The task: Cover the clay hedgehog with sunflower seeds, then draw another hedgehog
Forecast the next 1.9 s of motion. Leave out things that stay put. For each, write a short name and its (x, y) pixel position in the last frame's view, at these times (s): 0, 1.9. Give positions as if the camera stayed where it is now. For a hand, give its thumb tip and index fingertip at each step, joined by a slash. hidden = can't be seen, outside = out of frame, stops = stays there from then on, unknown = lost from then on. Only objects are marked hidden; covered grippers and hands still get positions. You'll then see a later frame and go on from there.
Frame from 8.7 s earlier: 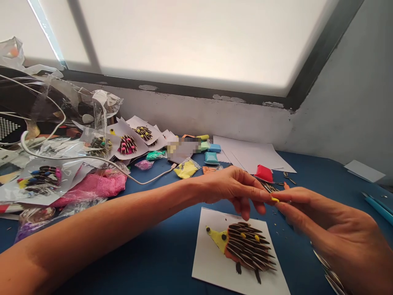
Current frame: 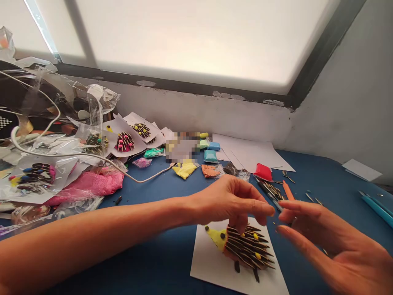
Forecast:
left hand: (285, 214)/(266, 217) (254, 187)/(253, 188)
right hand: (279, 227)/(278, 211) (288, 172)/(290, 179)

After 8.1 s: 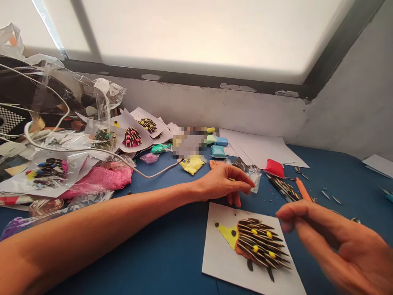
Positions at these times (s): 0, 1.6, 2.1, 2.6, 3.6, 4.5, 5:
small clear zip bag with yellow clay: (254, 178) (254, 178) (246, 180) (248, 181) (265, 193) (269, 193) (284, 194)
small yellow clay piece: hidden hidden hidden hidden (283, 188) (282, 190) (295, 193)
left hand: (254, 189)/(254, 190) (305, 205)/(274, 194) (246, 181)/(247, 177) (237, 179)/(243, 179) (279, 200)/(265, 189) (280, 196)/(279, 200) (304, 207)/(298, 212)

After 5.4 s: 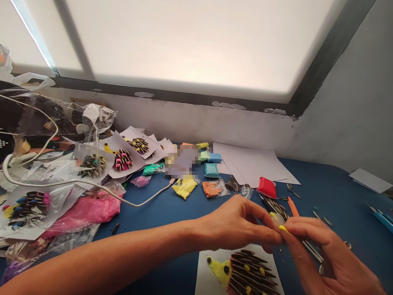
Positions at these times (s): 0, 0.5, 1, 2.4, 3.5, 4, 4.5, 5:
small clear zip bag with yellow clay: (276, 220) (280, 231) (264, 224) (268, 219) (270, 223) (268, 223) (266, 228) (274, 232)
small yellow clay piece: (287, 225) (293, 222) (272, 232) (278, 219) hidden (266, 221) (267, 227) (272, 230)
left hand: (297, 248)/(284, 246) (274, 239)/(268, 241) (271, 235)/(271, 241) (272, 224)/(257, 214) (274, 228)/(270, 220) (284, 243)/(267, 227) (275, 236)/(254, 228) (278, 248)/(266, 225)

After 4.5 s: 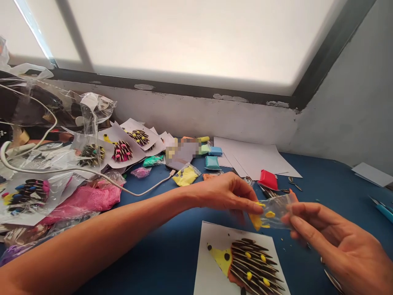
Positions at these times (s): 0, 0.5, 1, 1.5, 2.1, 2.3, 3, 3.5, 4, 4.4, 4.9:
small clear zip bag with yellow clay: (270, 213) (276, 213) (276, 214) (245, 195) (232, 187) (231, 187) (240, 200) (246, 206) (267, 187) (258, 182) (244, 195)
small yellow clay piece: (270, 215) (275, 216) (272, 214) (242, 194) hidden hidden hidden hidden (262, 187) (254, 182) (240, 193)
left hand: (279, 220)/(257, 216) (282, 231)/(269, 213) (277, 237)/(260, 212) (238, 185)/(238, 187) (221, 192)/(225, 198) (216, 190)/(224, 198) (244, 196)/(254, 194) (265, 197)/(254, 203) (241, 171)/(245, 175) (218, 177)/(223, 181) (220, 226)/(215, 223)
right hand: (287, 214)/(284, 215) (278, 219)/(280, 239) (280, 213)/(292, 246) (279, 212)/(275, 204) (283, 216)/(274, 211) (279, 219)/(271, 215) (258, 212)/(259, 213) (259, 211)/(263, 224) (279, 198)/(280, 213) (267, 191)/(265, 208) (265, 208)/(269, 215)

